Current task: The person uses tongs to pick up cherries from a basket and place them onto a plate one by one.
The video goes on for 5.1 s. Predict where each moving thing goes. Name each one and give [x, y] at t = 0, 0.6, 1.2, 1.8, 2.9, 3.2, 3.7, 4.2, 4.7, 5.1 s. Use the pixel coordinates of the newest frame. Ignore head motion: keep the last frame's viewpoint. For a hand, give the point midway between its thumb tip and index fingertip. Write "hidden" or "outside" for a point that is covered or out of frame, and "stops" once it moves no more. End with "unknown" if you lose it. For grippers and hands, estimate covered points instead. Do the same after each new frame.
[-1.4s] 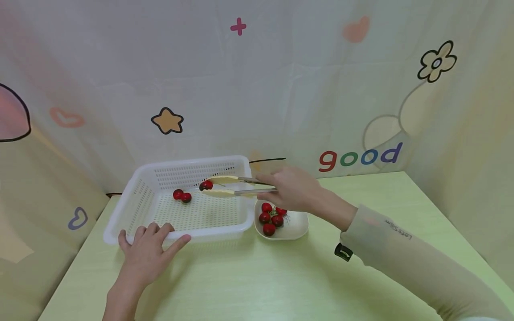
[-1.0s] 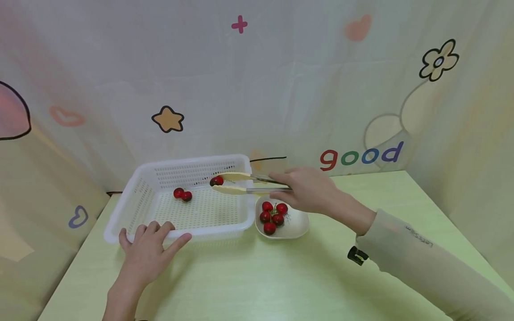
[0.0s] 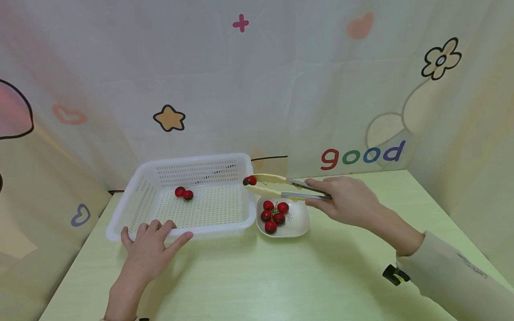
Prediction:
metal tongs with yellow tips: [290, 188] [308, 193] [311, 207] [309, 204] [313, 204] [317, 198] [304, 187] [283, 177] [266, 176] [253, 173]
red cherry: [251, 181] [269, 185] [278, 203] [277, 205] [287, 202] stops
right hand: [305, 192] [320, 197] [324, 208] [321, 207] [324, 206] [327, 201] [316, 190] [295, 181] [280, 179] [269, 180]

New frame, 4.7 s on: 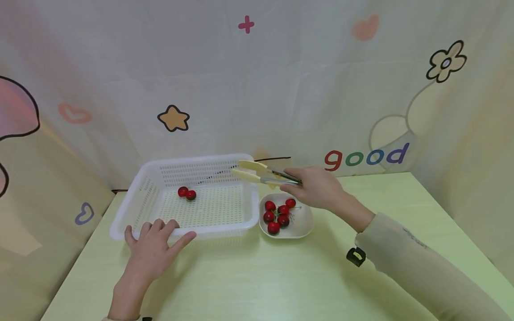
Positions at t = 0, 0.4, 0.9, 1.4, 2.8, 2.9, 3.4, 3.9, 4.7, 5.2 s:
metal tongs with yellow tips: [269, 177] [256, 174] [243, 174] [228, 179] [211, 191] [211, 191] [212, 189] [218, 187] [231, 184] [243, 185]
red cherry: [191, 194] [191, 194] [191, 194] [191, 194] [191, 194] [191, 194] [191, 192] [194, 189] [201, 185] [209, 182]
right hand: [283, 180] [272, 181] [258, 177] [246, 184] [228, 195] [228, 195] [229, 193] [234, 190] [250, 191] [262, 190]

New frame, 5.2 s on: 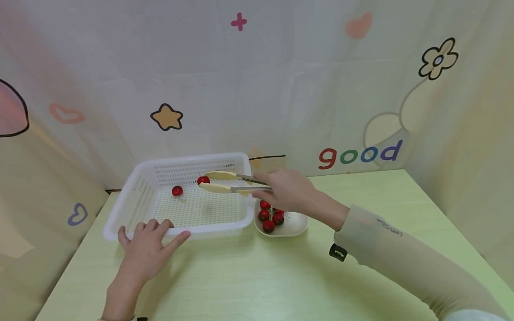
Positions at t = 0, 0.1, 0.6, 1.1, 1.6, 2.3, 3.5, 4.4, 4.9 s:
metal tongs with yellow tips: [238, 184] [240, 184] [251, 181] [270, 183] [289, 189] [307, 194] [325, 208] [320, 199] [308, 182]
red cherry: [203, 181] [206, 181] [214, 176] [229, 175] [249, 180] [267, 186] [289, 207] [288, 213] [288, 213]
right hand: [257, 188] [259, 189] [270, 187] [287, 188] [304, 193] [320, 198] [337, 209] [331, 202] [320, 185]

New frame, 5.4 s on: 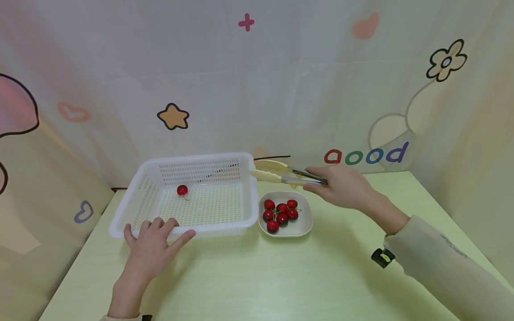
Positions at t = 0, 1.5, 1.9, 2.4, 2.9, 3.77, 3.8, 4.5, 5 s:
metal tongs with yellow tips: [290, 176] [245, 174] [231, 177] [221, 181] [212, 185] [204, 186] stops
right hand: [304, 180] [259, 176] [250, 182] [237, 184] [230, 190] [220, 191] stops

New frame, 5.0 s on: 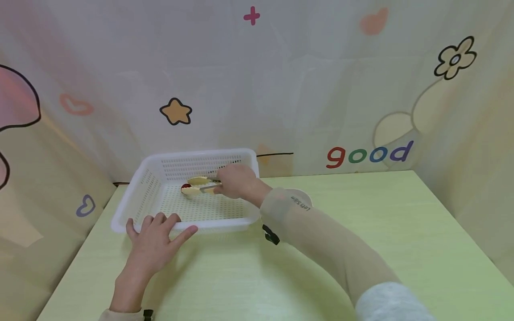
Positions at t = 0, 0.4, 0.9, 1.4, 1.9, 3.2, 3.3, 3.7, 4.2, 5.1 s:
metal tongs with yellow tips: [207, 185] [204, 185] [202, 186] [201, 187] [206, 182] [235, 167] [238, 166] [252, 165] [271, 169] [305, 181]
red cherry: [186, 187] [183, 187] [182, 188] [181, 188] [183, 184] [203, 166] [205, 165] [217, 161] [235, 160] [266, 170]
right hand: [223, 188] [220, 190] [219, 191] [220, 192] [224, 188] [256, 176] [259, 175] [268, 171] [289, 176] [320, 188]

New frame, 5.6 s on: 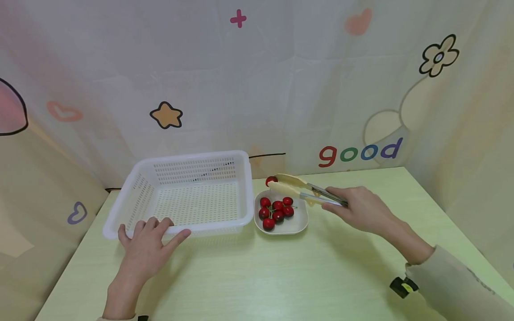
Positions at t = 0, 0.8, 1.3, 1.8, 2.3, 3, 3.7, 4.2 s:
metal tongs with yellow tips: [309, 192] [310, 203] [309, 204] [310, 202] [304, 204] [324, 192] [343, 195] [346, 196]
red cherry: [271, 181] [275, 196] [274, 197] stops
right hand: [321, 196] [322, 206] [321, 207] [321, 206] [316, 205] [333, 199] [347, 204] [352, 206]

